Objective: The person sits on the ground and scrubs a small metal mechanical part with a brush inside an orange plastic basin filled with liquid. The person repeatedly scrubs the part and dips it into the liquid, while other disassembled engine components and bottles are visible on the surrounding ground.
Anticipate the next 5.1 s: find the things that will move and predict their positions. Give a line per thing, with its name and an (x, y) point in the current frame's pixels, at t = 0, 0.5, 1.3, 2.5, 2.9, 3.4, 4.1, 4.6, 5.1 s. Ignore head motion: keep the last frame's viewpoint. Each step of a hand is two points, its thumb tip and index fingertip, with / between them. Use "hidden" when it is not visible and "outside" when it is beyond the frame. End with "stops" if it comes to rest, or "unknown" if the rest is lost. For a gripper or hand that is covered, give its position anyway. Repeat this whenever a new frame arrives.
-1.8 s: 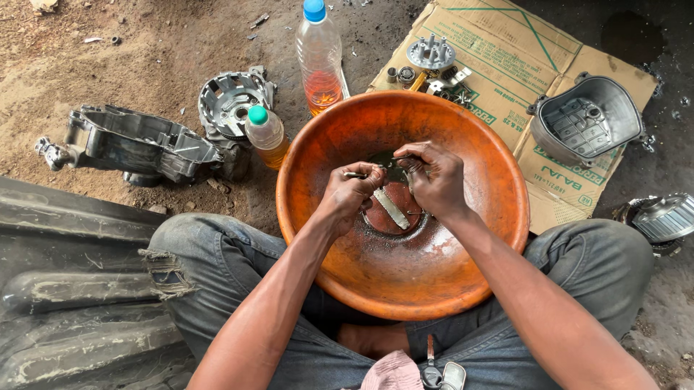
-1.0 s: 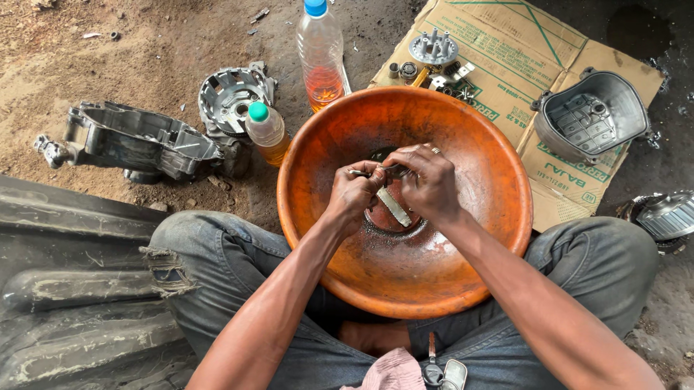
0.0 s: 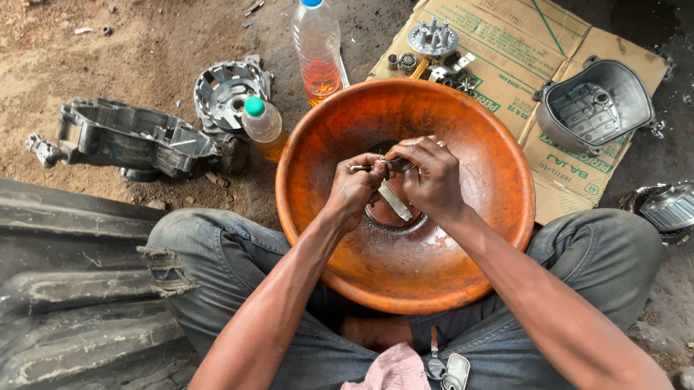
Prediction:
small worn scrubbing brush: (400, 165) (404, 165) (409, 161) (403, 161) (399, 164) (400, 165) (401, 165) (404, 163) (415, 164)
right hand: (412, 163)/(395, 150) (416, 158)/(400, 147) (423, 154)/(402, 149) (409, 157)/(395, 149) (402, 166)/(389, 154) (411, 162)/(392, 155) (401, 163)/(391, 154) (412, 156)/(397, 148) (422, 155)/(404, 149)

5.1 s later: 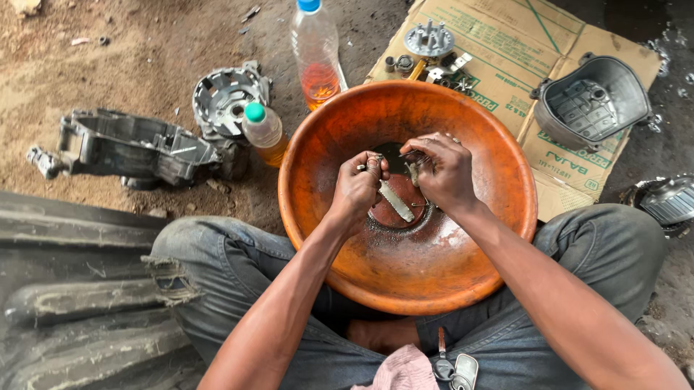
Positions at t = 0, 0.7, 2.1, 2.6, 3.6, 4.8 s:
bunch of metal bolts: (371, 167) (360, 166) (380, 170) (373, 166) (383, 171) (390, 178)
small worn scrubbing brush: (414, 161) hidden (429, 168) (429, 168) (429, 168) (409, 148)
dark strip of abrasive paper: hidden hidden hidden (393, 184) (391, 164) hidden
left hand: (378, 154)/(386, 170) (382, 163)/(382, 164) (374, 179)/(380, 182) (373, 170)/(379, 178) (379, 181)/(386, 162) (381, 191)/(393, 176)
right hand: (421, 152)/(402, 147) (402, 154)/(392, 156) (391, 171)/(379, 148) (391, 162)/(378, 159) (398, 151)/(398, 161) (407, 145)/(409, 153)

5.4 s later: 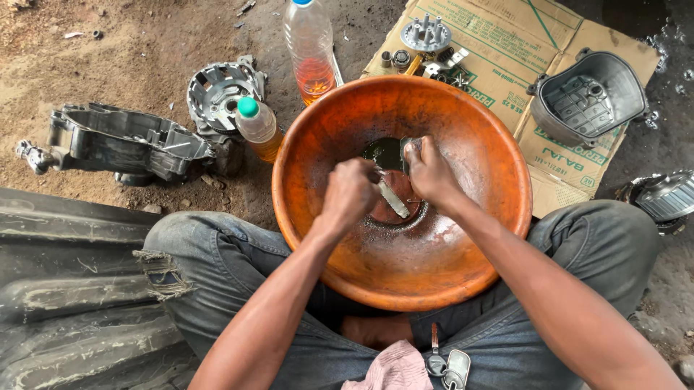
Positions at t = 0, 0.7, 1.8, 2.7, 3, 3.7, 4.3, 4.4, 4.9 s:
bunch of metal bolts: (375, 174) (369, 171) (362, 184) (348, 176) (345, 179) (347, 181) (365, 179) stops
small worn scrubbing brush: (409, 152) (405, 166) (388, 166) (431, 158) (427, 159) (418, 162) (412, 158) (399, 148) (396, 161)
dark strip of abrasive paper: hidden (411, 185) (404, 204) stops
left hand: (369, 183)/(378, 167) (380, 168)/(393, 178) (366, 162)/(376, 167) (339, 148)/(354, 149) (336, 151)/(346, 153) (341, 145)/(358, 159) (378, 172)/(389, 174) (376, 173)/(387, 175) (371, 174)/(374, 180)
right hand: (409, 152)/(410, 160) (402, 168)/(405, 169) (399, 173)/(389, 159) (429, 157)/(440, 150) (418, 166)/(446, 172) (410, 167)/(405, 162) (413, 146)/(409, 132) (401, 145)/(394, 131) (399, 170)/(387, 158)

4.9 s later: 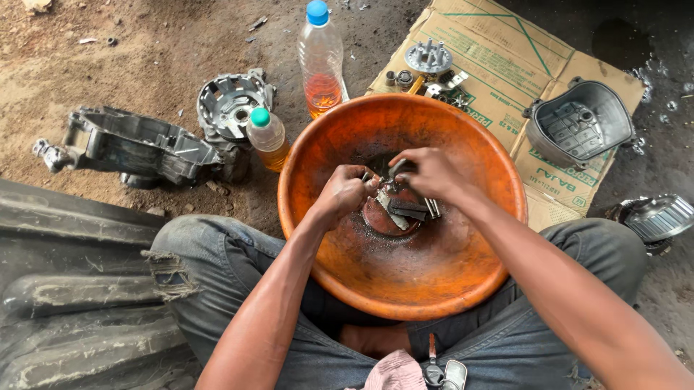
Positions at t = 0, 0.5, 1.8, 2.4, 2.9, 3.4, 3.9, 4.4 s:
bunch of metal bolts: (371, 181) (380, 190) (386, 196) (391, 197) (384, 189) (372, 181) (379, 184) (381, 190)
small worn scrubbing brush: (401, 169) (403, 174) (405, 187) (403, 190) (411, 195) (436, 165) (410, 186) (409, 194)
left hand: (377, 181)/(380, 187) (375, 195)/(380, 184) (378, 207)/(385, 190) (386, 209)/(384, 197) (380, 201)/(385, 199) (384, 187)/(390, 181) (382, 191)/(383, 192) (386, 201)/(387, 200)
right hand: (404, 178)/(393, 166) (390, 181)/(388, 178) (398, 189)/(398, 181) (401, 189)/(401, 182) (401, 199)/(409, 188) (421, 165)/(437, 154) (405, 195)/(405, 179) (399, 199)/(404, 186)

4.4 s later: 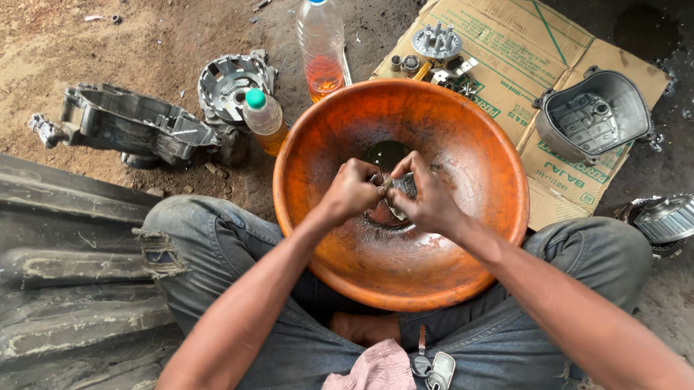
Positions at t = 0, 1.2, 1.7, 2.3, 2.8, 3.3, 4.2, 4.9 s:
bunch of metal bolts: (376, 180) (379, 177) (363, 164) (368, 168) (357, 184) (360, 173) (355, 180) (371, 185)
small worn scrubbing brush: (403, 184) (398, 184) (433, 155) (437, 167) (434, 177) (442, 189) hidden (403, 167)
dark strip of abrasive paper: (406, 200) (406, 200) (406, 200) (406, 200) (410, 191) (417, 191) (417, 191) hidden
long steel bolt: hidden hidden hidden hidden hidden (411, 175) (384, 143) (384, 189)
left hand: (381, 191)/(382, 191) (391, 189)/(387, 196) (374, 164)/(378, 170) (375, 164)/(386, 165) (367, 152)/(366, 168) (381, 164)/(380, 161) (371, 162)/(380, 165) (391, 197)/(389, 199)
right hand: (394, 190)/(399, 177) (396, 186)/(406, 179) (421, 155)/(427, 144) (427, 179)/(428, 172) (446, 187)/(449, 190) (418, 184)/(418, 180) (406, 153)/(393, 140) (390, 185)/(388, 166)

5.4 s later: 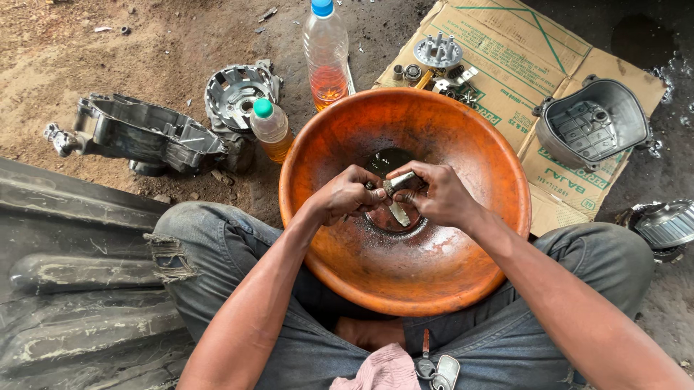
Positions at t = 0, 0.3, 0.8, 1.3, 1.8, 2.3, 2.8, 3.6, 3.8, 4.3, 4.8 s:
bunch of metal bolts: (371, 187) (369, 186) (382, 197) (387, 188) hidden hidden hidden (369, 180) (367, 176) (368, 172) (379, 184)
small worn scrubbing brush: (401, 181) (399, 176) (401, 179) (409, 170) (400, 185) (400, 187) (404, 183) (424, 160) (417, 164) (414, 162) (405, 169)
left hand: (383, 203)/(388, 204) (381, 193)/(374, 194) (386, 208)/(377, 196) (390, 192)/(389, 183) (390, 199)/(385, 199) (383, 195)/(381, 203) (389, 206)/(386, 199) (369, 186)/(381, 178) (384, 185)/(383, 177) (382, 168)/(385, 176) (390, 183)/(391, 186)
right hand: (393, 198)/(386, 178) (391, 191)/(393, 182) (392, 182)/(395, 186) (399, 181)/(400, 178) (391, 196)/(394, 184) (392, 195)/(396, 183) (402, 187)/(396, 189) (416, 163)/(413, 164) (409, 169)/(412, 168) (407, 170)/(412, 166) (394, 177)/(394, 167)

